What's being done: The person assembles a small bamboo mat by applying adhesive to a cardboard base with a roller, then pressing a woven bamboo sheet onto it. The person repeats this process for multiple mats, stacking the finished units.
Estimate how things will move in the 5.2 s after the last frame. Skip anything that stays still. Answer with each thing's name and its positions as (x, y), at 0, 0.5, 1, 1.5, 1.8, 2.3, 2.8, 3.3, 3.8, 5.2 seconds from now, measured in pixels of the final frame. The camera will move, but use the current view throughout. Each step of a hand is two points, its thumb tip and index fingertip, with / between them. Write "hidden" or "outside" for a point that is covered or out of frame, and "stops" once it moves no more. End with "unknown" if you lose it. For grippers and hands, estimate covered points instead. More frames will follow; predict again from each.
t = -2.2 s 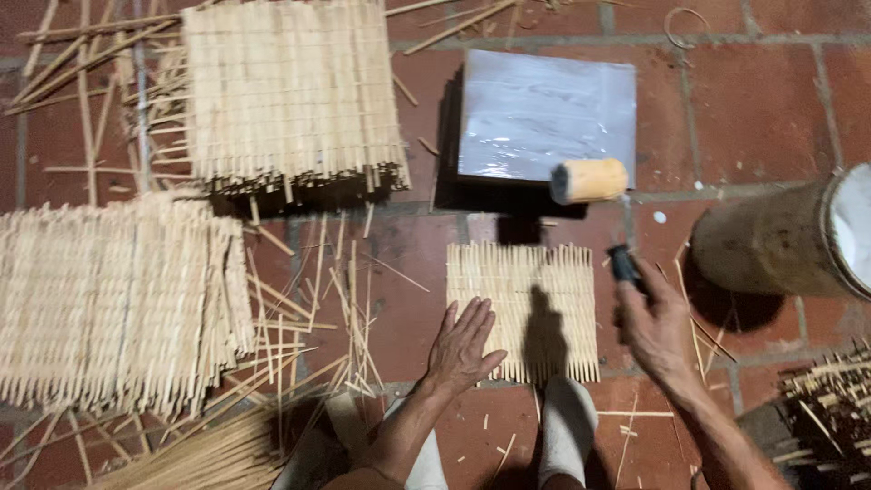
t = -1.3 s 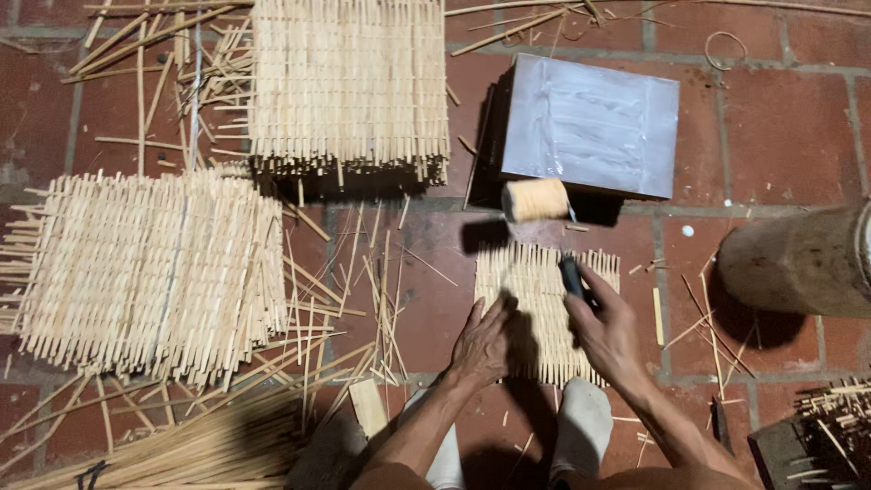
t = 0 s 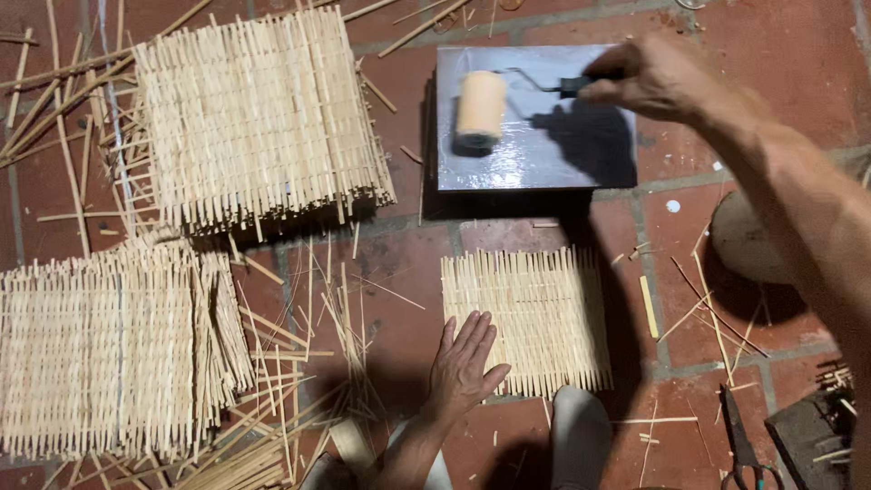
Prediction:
small paint roller with dark handle: (483, 108) (680, 78) (440, 54) (721, 88) outside hidden hidden hidden hidden hidden
small woven bamboo mat: (525, 323) (525, 323) (525, 323) (525, 323) (525, 323) (525, 323) (525, 323) (525, 323) (537, 320) (547, 100)
left hand: (507, 368)/(489, 326) (505, 368)/(489, 326) (506, 369)/(487, 329) (496, 362)/(482, 320) (483, 341)/(474, 305) (419, 314)/(415, 294) (382, 174)/(379, 169) (404, 336)/(410, 323) (426, 330)/(426, 303) (423, 49)/(422, 50)
right hand: (584, 101)/(584, 79) (750, 99)/(772, 77) (522, 41)/(529, 21) (820, 77)/(830, 61) outside (766, 330)/(769, 314) (678, 165)/(668, 155) (623, 322)/(618, 310) (615, 320)/(611, 291) unknown

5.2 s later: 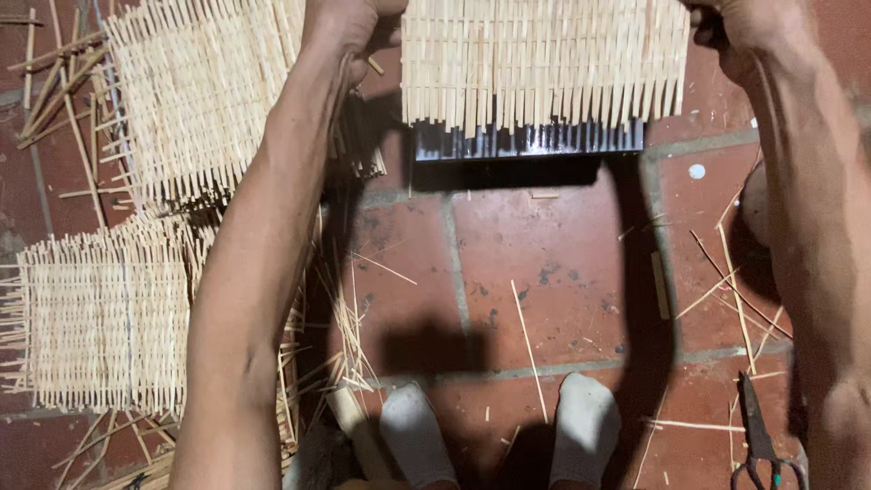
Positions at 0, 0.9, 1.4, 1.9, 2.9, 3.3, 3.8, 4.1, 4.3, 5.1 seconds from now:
small woven bamboo mat: (543, 52) (530, 80) (530, 80) (534, 75) (547, 96) (553, 97) (534, 332) (531, 315) (525, 310) (522, 302)
left hand: outside/(410, 0) (413, 86)/(413, 65) (415, 85)/(412, 69) (418, 83)/(417, 69) (444, 119)/(441, 99) (447, 130)/(443, 107) (447, 328)/(446, 321) (455, 316)/(453, 294) (450, 311)/(447, 288) (449, 306)/(445, 290)

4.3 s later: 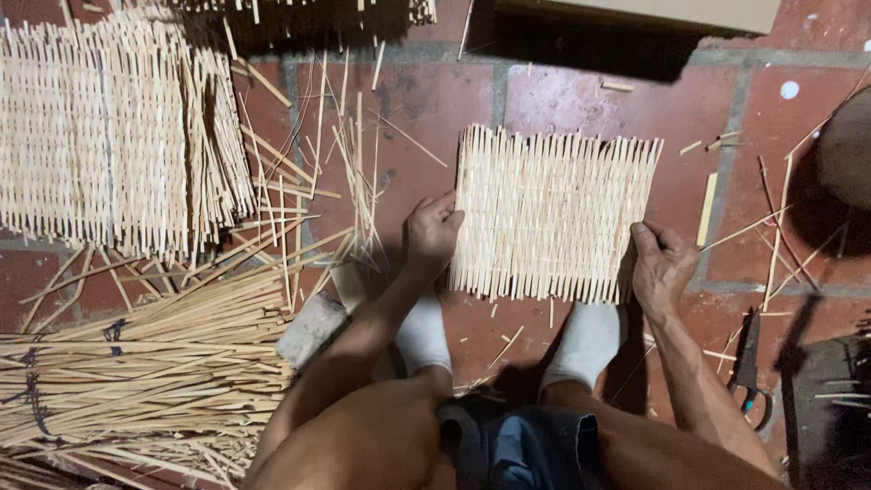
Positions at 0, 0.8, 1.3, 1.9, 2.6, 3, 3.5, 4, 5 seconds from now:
left hand: (460, 213)/(461, 189) (460, 208)/(458, 191) (462, 207)/(461, 190) (457, 209)/(458, 184) (545, 264)/(565, 231) (550, 268)/(567, 236) (556, 264)/(569, 235) (547, 258)/(571, 231) (558, 264)/(569, 237)
right hand: (641, 227)/(645, 220) (641, 224)/(648, 218) (645, 219)/(649, 215) (639, 217)/(646, 215) (575, 188)/(580, 182) (550, 174)/(572, 184) (554, 149)/(561, 150) (559, 154)/(563, 157) (562, 111)/(573, 104)

